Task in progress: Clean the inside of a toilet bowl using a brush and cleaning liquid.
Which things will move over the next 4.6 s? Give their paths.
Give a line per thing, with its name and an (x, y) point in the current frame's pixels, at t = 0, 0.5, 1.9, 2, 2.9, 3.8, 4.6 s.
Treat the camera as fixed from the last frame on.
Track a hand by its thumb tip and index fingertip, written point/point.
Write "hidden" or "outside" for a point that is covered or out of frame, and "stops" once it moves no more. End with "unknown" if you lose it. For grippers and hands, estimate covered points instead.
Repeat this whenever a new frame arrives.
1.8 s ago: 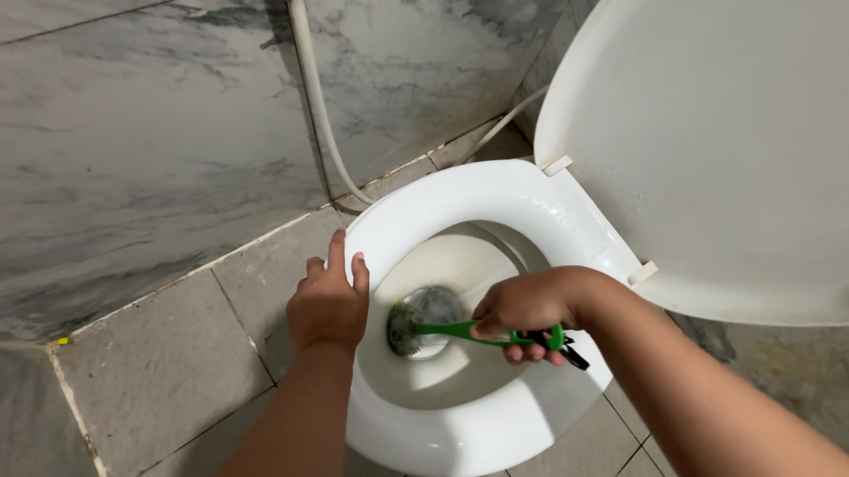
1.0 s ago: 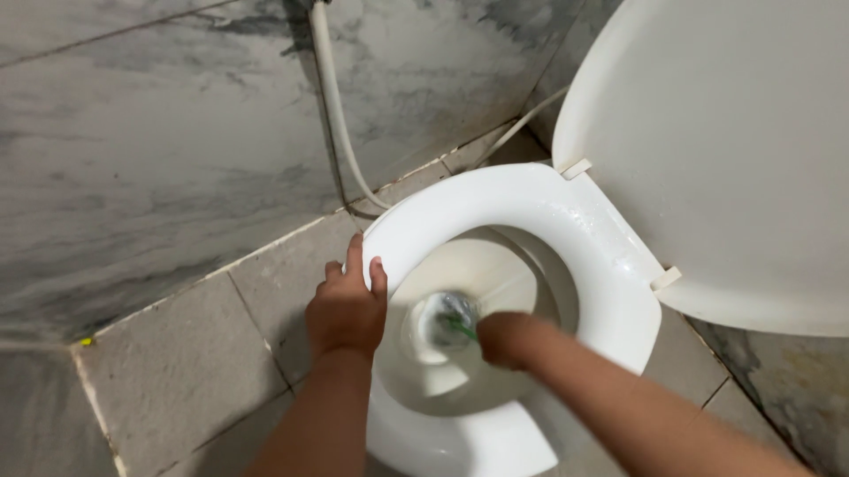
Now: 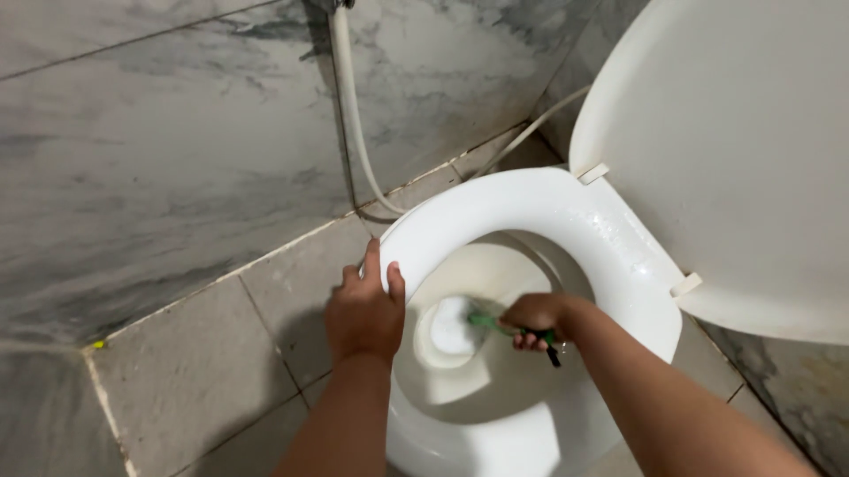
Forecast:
green toilet brush: (501, 326) (490, 350) (489, 338) (486, 330) (472, 366) (486, 352) (570, 326)
right hand: (502, 317)/(507, 329) (520, 374)/(524, 379) (494, 343)/(503, 366) (486, 333)/(496, 351) (487, 405)/(517, 422) (504, 374)/(536, 387) (640, 356)/(584, 337)

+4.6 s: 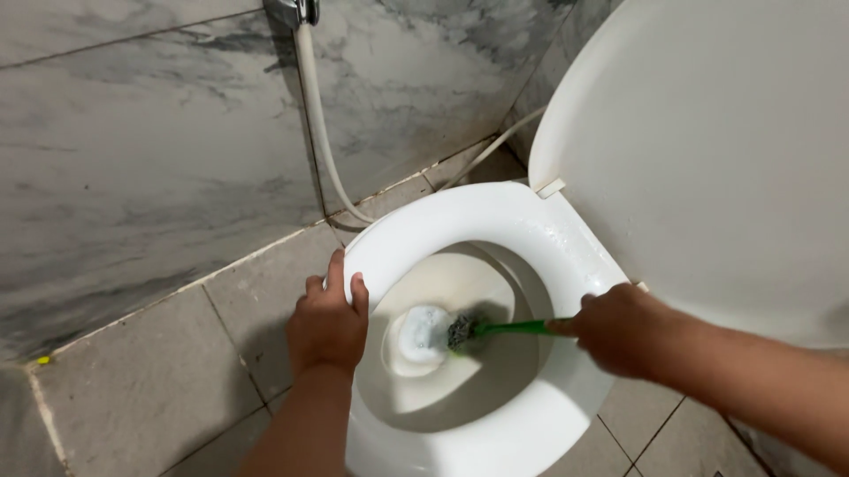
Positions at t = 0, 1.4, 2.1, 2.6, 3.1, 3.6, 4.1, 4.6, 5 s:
green toilet brush: (528, 327) (531, 282) (506, 300) (511, 307) (500, 332) (485, 361) (502, 340) outside (475, 437)
left hand: (360, 279)/(340, 251) (362, 278)/(343, 252) (333, 304)/(316, 270) (335, 310)/(315, 278) (334, 316)/(313, 285) stops
right hand: (592, 353)/(542, 337) (621, 310)/(562, 291) (538, 323)/(517, 322) (534, 320)/(524, 327) (524, 344)/(523, 365) (512, 371)/(515, 402) (515, 366)/(516, 384) outside (497, 475)/(477, 459)

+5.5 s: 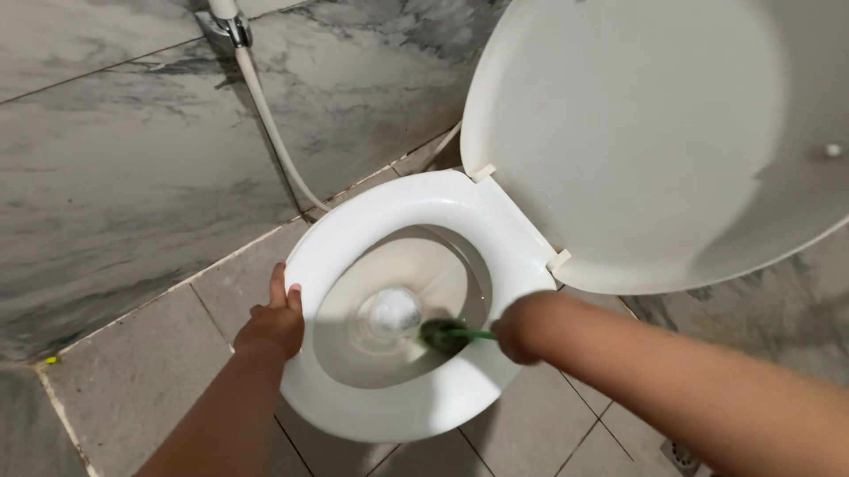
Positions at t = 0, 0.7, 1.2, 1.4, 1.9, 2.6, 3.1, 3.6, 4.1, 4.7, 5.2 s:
green toilet brush: (483, 335) (489, 291) (509, 298) (479, 241) (487, 254) (470, 290) (445, 283) (437, 302) (412, 335) (383, 330) (393, 307)
left hand: (293, 286)/(277, 265) (294, 292)/(276, 271) (291, 292)/(273, 270) (289, 291)/(271, 271) (290, 292)/(273, 271) (289, 290)/(270, 271) (280, 265)/(272, 276) (294, 262)/(280, 266) stops
right hand: (495, 371)/(495, 359) (545, 310)/(526, 288) (560, 284)/(539, 280) (553, 259)/(496, 244) (554, 267)/(502, 250) (521, 288)/(483, 290) (510, 295)/(469, 284) (469, 317)/(453, 306) (439, 348)/(443, 345) (390, 346)/(398, 358) (396, 300)/(395, 312)

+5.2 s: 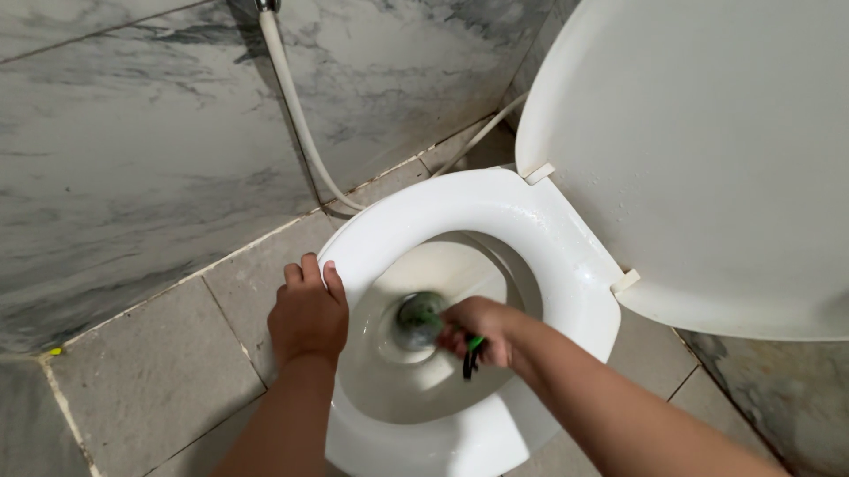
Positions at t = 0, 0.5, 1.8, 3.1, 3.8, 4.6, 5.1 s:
green toilet brush: (439, 325) (465, 280) (444, 306) (427, 337) (431, 328) (436, 326) (409, 364)
left hand: (332, 267)/(317, 270) (334, 262)/(319, 265) (329, 260)/(313, 264) (321, 257)/(307, 262) (316, 257)/(300, 263) stops
right hand: (443, 317)/(442, 331) (487, 264)/(489, 268) (454, 298)/(455, 301) (439, 344)/(450, 354) (444, 354)/(447, 355) (463, 355)/(464, 362) (442, 376)/(455, 386)

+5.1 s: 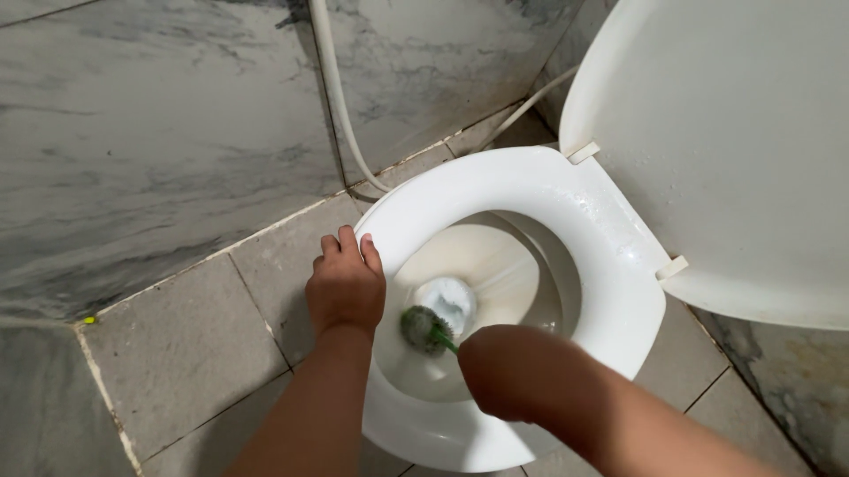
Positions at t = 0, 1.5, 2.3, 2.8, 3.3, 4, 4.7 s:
green toilet brush: (452, 347) (465, 346) (490, 327) (487, 305) (513, 356) (549, 312) (483, 325)
right hand: (486, 360)/(499, 370) (468, 360)/(492, 386) (525, 353)/(527, 351) (515, 325)/(517, 329) (547, 387)/(548, 382) (616, 340)/(572, 320) (495, 336)/(497, 351)

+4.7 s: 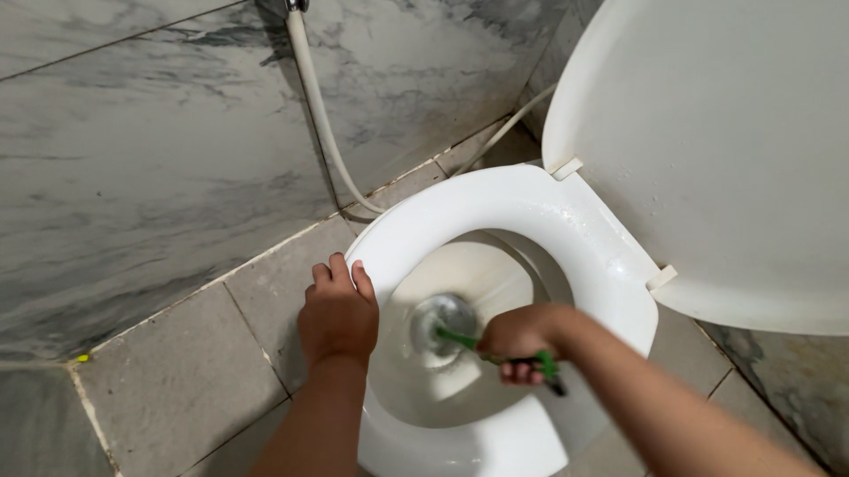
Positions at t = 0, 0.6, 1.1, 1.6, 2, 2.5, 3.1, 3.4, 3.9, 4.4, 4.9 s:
green toilet brush: (471, 344) (453, 331) (457, 322) (471, 371) (461, 340) (487, 324) (496, 309) (456, 337) (478, 322) (478, 322) (521, 472)
left hand: (360, 268)/(343, 271) (360, 264)/(343, 267) (361, 263)/(344, 265) (359, 262)/(342, 266) (362, 263)/(346, 268) (356, 276)/(340, 259) (329, 342)/(305, 315) (333, 345)/(306, 316) (343, 347)/(311, 317) stops
right hand: (482, 355)/(486, 371) (463, 338)/(462, 348) (466, 321)/(461, 324) (519, 388)/(504, 369) (465, 355)/(474, 372) (504, 335)/(505, 345) (515, 326)/(522, 340) (472, 338)/(474, 353) (498, 326)/(500, 344) (487, 351)/(479, 367) outside/(532, 462)

